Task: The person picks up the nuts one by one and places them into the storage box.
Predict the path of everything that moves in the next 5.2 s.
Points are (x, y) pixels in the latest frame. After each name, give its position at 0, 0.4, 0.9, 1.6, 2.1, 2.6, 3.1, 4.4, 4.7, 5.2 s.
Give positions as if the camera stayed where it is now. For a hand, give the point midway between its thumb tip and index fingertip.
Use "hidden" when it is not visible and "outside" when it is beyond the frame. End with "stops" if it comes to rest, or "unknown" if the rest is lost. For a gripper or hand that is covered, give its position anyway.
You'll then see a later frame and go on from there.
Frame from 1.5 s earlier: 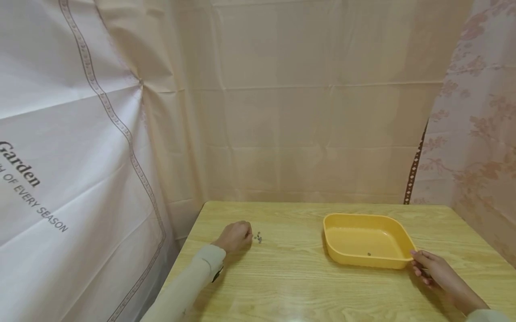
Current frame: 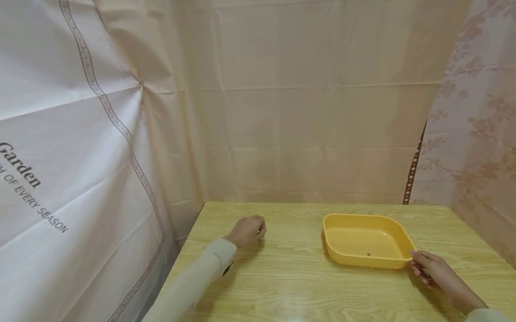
small metal nut: hidden (266, 229) (274, 226) (281, 225) (289, 225) (294, 225) (300, 225) (318, 223) (324, 224) (335, 227)
left hand: (265, 229) (271, 228) (278, 226) (287, 225) (294, 225) (301, 225) (305, 224) (324, 222) (331, 224) (342, 228)

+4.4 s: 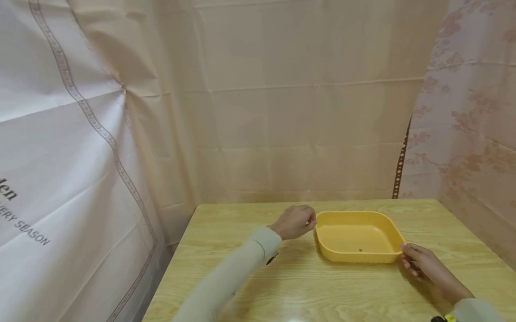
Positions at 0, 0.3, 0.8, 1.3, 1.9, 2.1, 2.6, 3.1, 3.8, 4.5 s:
small metal nut: (309, 222) (315, 222) (325, 225) (332, 232) (335, 236) hidden hidden hidden hidden (329, 228)
left hand: (315, 221) (322, 222) (332, 226) (340, 234) (342, 239) (343, 242) (342, 247) (342, 250) (332, 238) (310, 232)

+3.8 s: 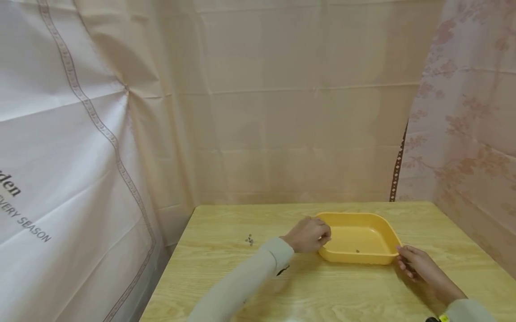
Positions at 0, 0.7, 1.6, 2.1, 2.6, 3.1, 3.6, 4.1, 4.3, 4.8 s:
left hand: (330, 238) (308, 232) (261, 239) (251, 244) (247, 243) (250, 245) (246, 246) stops

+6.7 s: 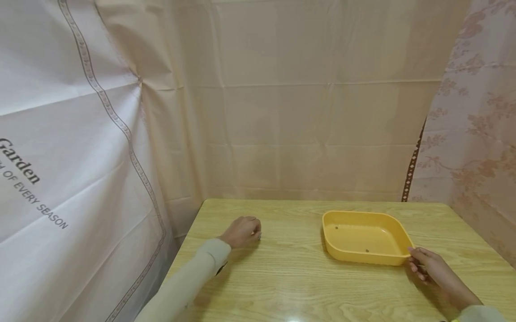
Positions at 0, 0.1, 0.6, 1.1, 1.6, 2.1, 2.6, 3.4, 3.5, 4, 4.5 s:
small metal nut: (255, 232) (255, 232) (261, 232) (267, 229) (273, 228) (282, 227) (291, 225) (304, 225) (306, 226) (317, 229) (322, 233)
left hand: (261, 233) (262, 233) (267, 231) (273, 230) (280, 229) (288, 227) (298, 225) (311, 226) (312, 227) (324, 229) (330, 234)

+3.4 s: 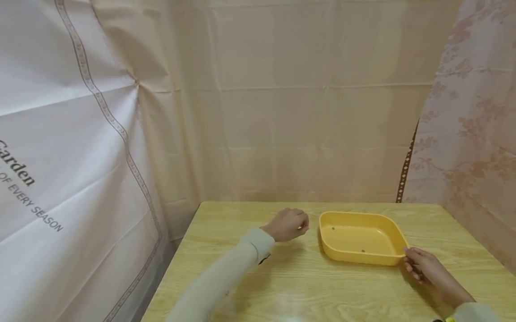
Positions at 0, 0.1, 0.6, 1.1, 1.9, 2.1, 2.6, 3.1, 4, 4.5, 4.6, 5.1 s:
small metal nut: (301, 226) (303, 227) (314, 230) (319, 234) hidden hidden hidden (357, 236) stops
left hand: (307, 227) (309, 228) (320, 230) (326, 235) (332, 242) (333, 243) (333, 244) (332, 243) (295, 238) (272, 237) (268, 238) (251, 240)

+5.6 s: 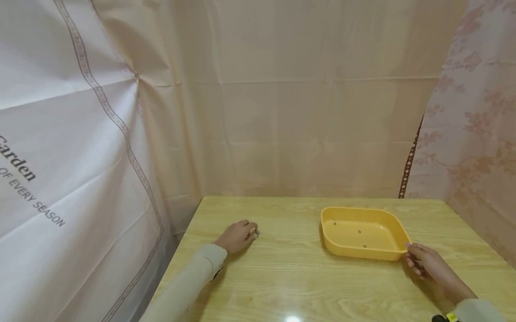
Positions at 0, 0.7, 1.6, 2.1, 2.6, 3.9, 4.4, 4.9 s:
left hand: (257, 232) (258, 236) (259, 236) (259, 235) (259, 234) (263, 230) (268, 228) (272, 226)

